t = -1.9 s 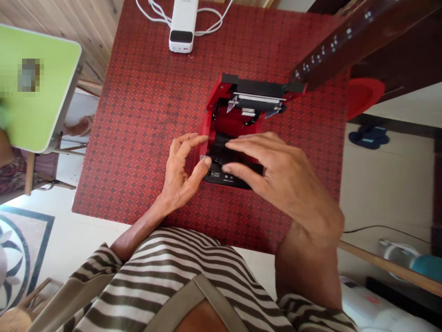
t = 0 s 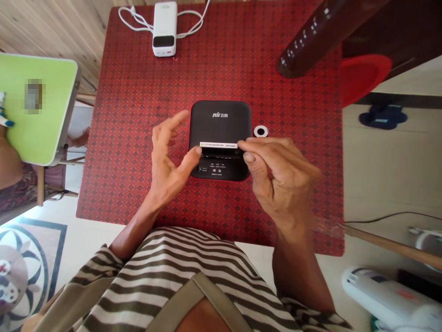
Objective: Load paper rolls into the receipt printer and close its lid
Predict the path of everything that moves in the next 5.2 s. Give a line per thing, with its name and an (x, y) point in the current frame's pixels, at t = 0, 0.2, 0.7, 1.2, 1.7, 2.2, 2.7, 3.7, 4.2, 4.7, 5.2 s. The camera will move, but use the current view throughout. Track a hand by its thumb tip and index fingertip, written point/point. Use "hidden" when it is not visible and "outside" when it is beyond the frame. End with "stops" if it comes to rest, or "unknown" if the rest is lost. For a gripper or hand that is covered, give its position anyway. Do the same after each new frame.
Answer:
black and red receipt printer: (220, 139) (220, 139) (221, 140) (221, 140) (221, 138) (222, 126) (221, 123) (223, 126) stops
dark paper roll with white ends: hidden hidden hidden hidden hidden (214, 140) (213, 139) (270, 166) (251, 166) (235, 190) (235, 190)
dark paper roll with white ends: (260, 133) (260, 133) (260, 133) (260, 133) (260, 133) (260, 133) (260, 133) (260, 133) (260, 133) (259, 132) (309, 151)
left hand: (201, 151)/(193, 123) (197, 146)/(182, 117) (194, 150)/(188, 126) (194, 156)/(192, 130) (195, 157)/(190, 130) (195, 161)/(190, 132) (196, 161)/(191, 134) (193, 159)/(188, 133) (191, 159)/(187, 131) (192, 160)/(189, 132) (189, 155)/(185, 131)
right hand: (245, 154)/(226, 149) (244, 156)/(224, 149) (243, 165)/(230, 147) (250, 180)/(253, 161) (250, 178)/(254, 161) (242, 147)/(229, 141) (216, 140)/(209, 141) (258, 170)/(266, 160) (244, 175)/(248, 155) (243, 143)/(250, 129) (288, 175)/(275, 141)

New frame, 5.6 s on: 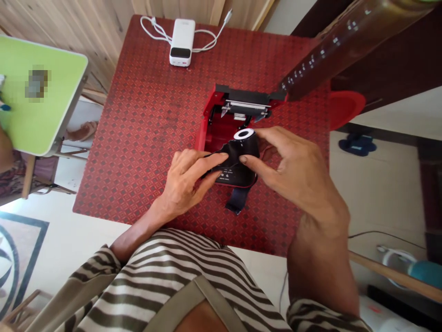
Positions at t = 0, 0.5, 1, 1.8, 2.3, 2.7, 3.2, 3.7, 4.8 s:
black and red receipt printer: (233, 134) (233, 134) (233, 134) (234, 134) (231, 145) (229, 147) (228, 146) (228, 147) (230, 137)
dark paper roll with white ends: (244, 144) (224, 140) (219, 144) (225, 144) hidden hidden hidden hidden (225, 141)
left hand: (219, 173)/(229, 155) (205, 158)/(222, 157) (211, 154)/(221, 153) (216, 163)/(236, 166) (216, 166)/(239, 168) (222, 168)/(241, 166) (205, 148)/(194, 118) (204, 152)/(199, 129) (206, 161)/(199, 133)
right hand: (242, 157)/(236, 139) (236, 148)/(224, 150) (228, 143)/(220, 148) (279, 98)/(281, 75) (277, 128)/(245, 126) (252, 163)/(231, 157) (253, 166)/(234, 158) (252, 170)/(237, 159) (257, 176)/(262, 164)

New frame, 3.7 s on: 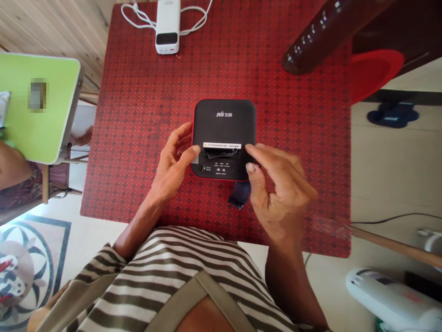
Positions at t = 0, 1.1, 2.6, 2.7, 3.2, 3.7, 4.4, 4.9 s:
black and red receipt printer: (224, 139) (225, 127) (229, 126) (227, 125) (227, 125) stops
dark paper roll with white ends: (242, 189) (242, 189) (242, 189) (242, 189) (242, 189) (242, 189) (312, 157) (221, 134)
dark paper roll with white ends: hidden (218, 133) (254, 127) (296, 114) (264, 131) stops
left hand: (197, 148)/(192, 123) (199, 157)/(191, 128) (199, 156)/(192, 130) (198, 156)/(192, 130) (197, 156)/(192, 129) (198, 157)/(191, 129) (196, 155)/(189, 130) (199, 156)/(213, 148)
right hand: (250, 163)/(233, 151) (256, 168)/(262, 154) (247, 141)/(245, 127) (277, 128)/(284, 116) (251, 141)/(257, 128) (259, 170)/(264, 154) (274, 167)/(298, 151) (229, 141)/(217, 135)

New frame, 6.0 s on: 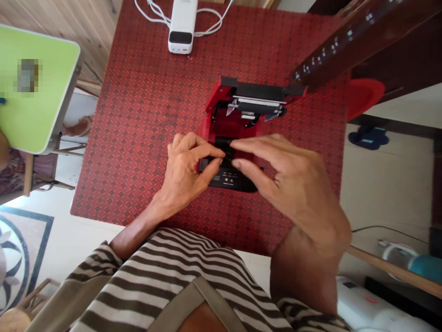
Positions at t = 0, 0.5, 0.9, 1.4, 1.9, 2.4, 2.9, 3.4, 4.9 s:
black and red receipt printer: (239, 132) (239, 132) (236, 135) (234, 146) (232, 147) (232, 147) (232, 148) (233, 149) (237, 131)
left hand: (213, 156)/(223, 158) (221, 163)/(227, 167) (218, 165)/(226, 172) (223, 166)/(227, 173) (208, 150)/(201, 119) (207, 152)/(200, 129) (207, 162)/(203, 133) (204, 165)/(204, 133) (206, 164)/(203, 136)
right hand: (236, 156)/(221, 147) (239, 171)/(228, 162) (285, 105)/(278, 73) (264, 168)/(242, 154) (258, 171)/(239, 158) (256, 176)/(242, 156) (262, 191)/(278, 166) (260, 193)/(265, 173) (222, 144)/(216, 147)

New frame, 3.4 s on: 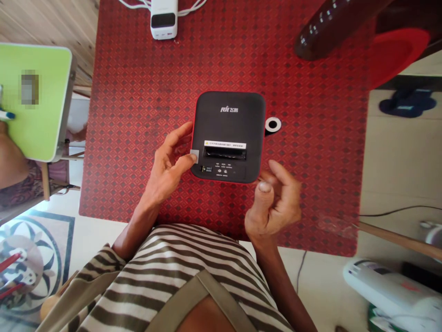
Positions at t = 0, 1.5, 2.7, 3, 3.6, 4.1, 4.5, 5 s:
black and red receipt printer: (228, 137) (229, 117) stops
dark paper roll with white ends: hidden (210, 133) (279, 174) (264, 171) (256, 185) stops
dark paper roll with white ends: (271, 125) (271, 125) (271, 125) (271, 125) (271, 125) (306, 128) (254, 145) (222, 128)
left hand: (196, 158)/(195, 124) (198, 156)/(195, 127) (194, 155)/(190, 125) (193, 156)/(190, 125) (193, 156)/(190, 124) (194, 155)/(192, 126) (195, 153)/(189, 126) (206, 154)/(208, 138)
right hand: (259, 182)/(265, 160) (218, 134)/(213, 137) (259, 176)/(265, 163) (249, 176)/(245, 164) (263, 144)/(275, 123) (281, 142)/(296, 128) (251, 161)/(242, 145) (228, 135)/(216, 132)

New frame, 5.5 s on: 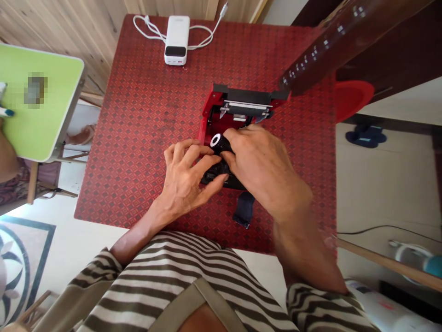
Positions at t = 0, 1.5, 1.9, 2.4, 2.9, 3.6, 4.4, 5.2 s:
black and red receipt printer: (233, 134) (233, 134) (233, 134) (233, 134) (231, 143) (229, 147) stops
left hand: (225, 174)/(221, 162) (220, 159)/(225, 160) (226, 157)/(231, 159) (220, 160)/(230, 164) (221, 164)/(231, 170) (232, 175)/(229, 175) (232, 172)/(245, 168) (209, 152)/(213, 123)
right hand: (230, 147)/(221, 151) (233, 163)/(221, 165) (237, 160)/(235, 168) (244, 166)/(248, 152) (270, 131)/(269, 95) (265, 161)/(242, 157) (266, 160)/(243, 154) (257, 166)/(241, 162)

